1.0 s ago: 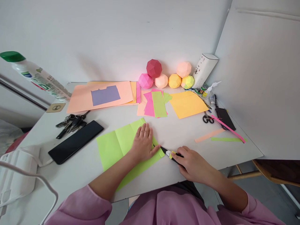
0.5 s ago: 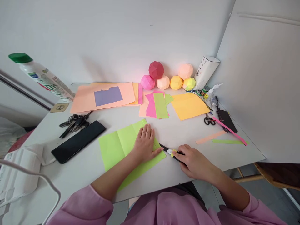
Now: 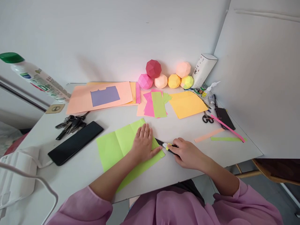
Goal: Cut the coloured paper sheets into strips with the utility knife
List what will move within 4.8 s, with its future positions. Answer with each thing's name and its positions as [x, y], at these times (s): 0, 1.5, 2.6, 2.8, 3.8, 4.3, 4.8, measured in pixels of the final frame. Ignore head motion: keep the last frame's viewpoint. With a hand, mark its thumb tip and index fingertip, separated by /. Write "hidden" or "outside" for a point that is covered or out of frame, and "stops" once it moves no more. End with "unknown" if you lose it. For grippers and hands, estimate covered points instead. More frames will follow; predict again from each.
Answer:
black and yellow utility knife: [168, 147] [164, 140] [158, 129] [156, 127] [171, 123] [209, 119] [209, 119]
left hand: [162, 147]/[152, 129] [156, 138]/[148, 124] [156, 138]/[149, 124] [156, 138]/[149, 125] [157, 138]/[149, 125] [155, 138]/[154, 131] [156, 138]/[157, 138]
right hand: [178, 155]/[168, 147] [173, 144]/[163, 138] [166, 135]/[158, 129] [163, 132]/[155, 127] [180, 128]/[170, 123] [187, 120]/[185, 115] [156, 142]/[151, 136]

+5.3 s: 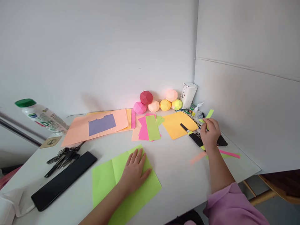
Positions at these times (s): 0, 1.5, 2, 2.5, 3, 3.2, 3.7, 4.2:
black and yellow utility knife: [193, 136] [193, 136] [193, 136] [193, 136] [193, 136] [193, 136] [190, 135] [182, 189]
large creased green paper sheet: [122, 180] [148, 182] [140, 185] [138, 185] [138, 183] [137, 185] [135, 184] [133, 179]
thin green paper strip: [208, 116] [212, 131] stops
left hand: [148, 167]/[145, 155] [151, 174]/[146, 155] [129, 157]/[135, 153] [142, 157]/[145, 151] [144, 159]/[145, 150] [144, 159]/[146, 152] [146, 163]/[147, 157] [144, 160]/[143, 152]
right hand: [202, 124]/[198, 120] [157, 153]/[152, 156] [146, 183]/[144, 164] [146, 173]/[143, 163] [169, 209]/[164, 197] [176, 196]/[173, 197] [195, 140]/[192, 135] [198, 189]/[186, 187]

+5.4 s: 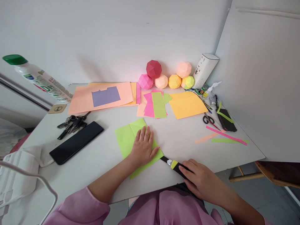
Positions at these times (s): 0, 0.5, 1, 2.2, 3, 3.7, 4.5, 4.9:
black and yellow utility knife: [177, 167] [180, 166] [174, 160] [169, 150] [170, 147] [163, 139] [161, 132] [160, 129]
left hand: [159, 147]/[153, 132] [159, 147]/[153, 132] [160, 147]/[153, 132] [161, 149]/[153, 131] [152, 138]/[148, 130] unknown
right hand: [187, 176]/[177, 169] [192, 175]/[181, 169] [183, 167]/[174, 162] [177, 155]/[169, 151] [178, 152]/[170, 149] [171, 144]/[164, 140] [168, 136]/[162, 133] [165, 134]/[160, 130]

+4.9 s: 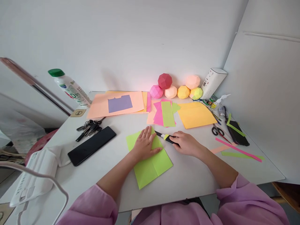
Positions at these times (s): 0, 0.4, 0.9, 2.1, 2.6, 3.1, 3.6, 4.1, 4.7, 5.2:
black and yellow utility knife: [169, 138] [166, 136] [165, 135] [203, 121] [206, 126] stops
large creased green paper sheet: [148, 157] [148, 158] [148, 157] [148, 165] [148, 165] [151, 156] [160, 157] [166, 157] [160, 160] [160, 158]
rectangular green paper piece: hidden hidden hidden [162, 155] [164, 154] [169, 117] stops
left hand: [161, 148]/[156, 134] [161, 148]/[156, 135] [161, 148]/[156, 134] [149, 132]/[144, 126] [149, 132]/[145, 127] [150, 140]/[150, 136] [157, 152]/[152, 138] [161, 153]/[155, 138] [157, 145]/[159, 136] [158, 147]/[155, 134]
right hand: [174, 143]/[168, 139] [172, 142]/[167, 137] [171, 141]/[167, 137] [205, 126]/[202, 123] [166, 149]/[165, 141] [174, 116]/[171, 115] [175, 138]/[173, 134] [180, 159]/[168, 144] [168, 176]/[160, 160] [184, 183]/[179, 180]

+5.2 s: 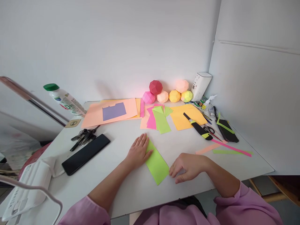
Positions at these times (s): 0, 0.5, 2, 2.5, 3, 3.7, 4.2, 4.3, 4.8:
black and yellow utility knife: [197, 126] [197, 126] [197, 126] [197, 126] [197, 126] [197, 126] [194, 123] [193, 124] [190, 172]
large creased green paper sheet: [154, 161] [156, 161] [152, 158] [152, 158] [152, 158] [153, 159] [152, 158] [152, 158] [150, 156]
right hand: [176, 182]/[171, 180] [168, 166]/[170, 170] [168, 151]/[168, 153] [168, 151]/[167, 153] [167, 151]/[167, 154] [166, 160]/[162, 152] [195, 128]/[195, 125] [195, 127]/[195, 124] [201, 174]/[189, 171]

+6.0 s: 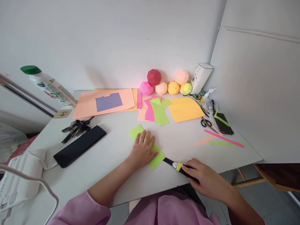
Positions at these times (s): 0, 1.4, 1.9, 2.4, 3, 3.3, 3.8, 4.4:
black and yellow utility knife: [182, 169] [179, 161] [175, 154] [177, 161] [175, 161] [177, 159] [175, 154] [170, 152]
large creased green paper sheet: [147, 146] [147, 146] [147, 146] [152, 154] [152, 154] [152, 155] [153, 155] [155, 156]
left hand: [158, 150]/[154, 137] [163, 160]/[156, 138] [162, 160]/[157, 137] [164, 163]/[158, 142] [162, 166]/[156, 139] [162, 166]/[156, 139] [162, 165]/[156, 139] [156, 151]/[151, 135]
right hand: [191, 176]/[179, 169] [187, 166]/[177, 163] [183, 158]/[173, 155] [185, 166]/[174, 161] [183, 166]/[172, 162] [185, 165]/[174, 160] [183, 158]/[173, 155] [177, 156]/[169, 152]

